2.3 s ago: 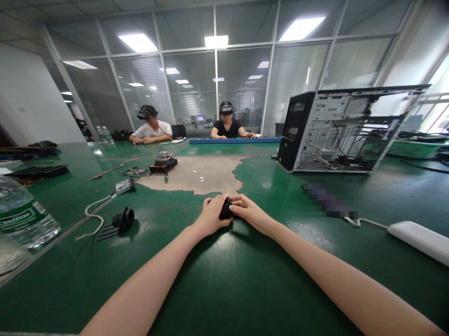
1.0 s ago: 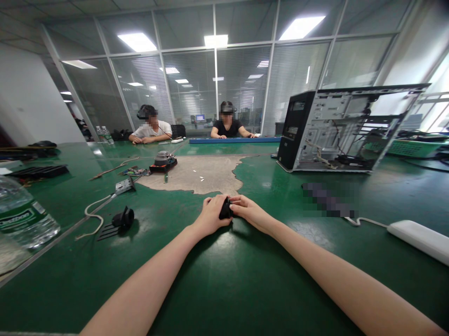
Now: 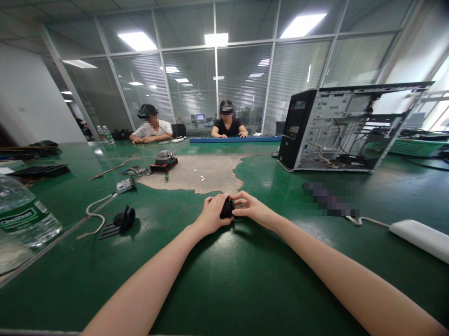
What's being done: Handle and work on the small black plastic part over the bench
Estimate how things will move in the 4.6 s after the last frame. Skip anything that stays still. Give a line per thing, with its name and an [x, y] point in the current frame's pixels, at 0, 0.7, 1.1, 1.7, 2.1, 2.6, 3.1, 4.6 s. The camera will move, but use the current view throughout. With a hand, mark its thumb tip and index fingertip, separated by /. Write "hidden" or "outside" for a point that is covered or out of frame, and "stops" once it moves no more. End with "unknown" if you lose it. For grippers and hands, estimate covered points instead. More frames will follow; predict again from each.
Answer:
right hand: [234, 213]/[233, 201] [229, 211]/[228, 203] [230, 205]/[229, 202] [231, 205]/[230, 203] stops

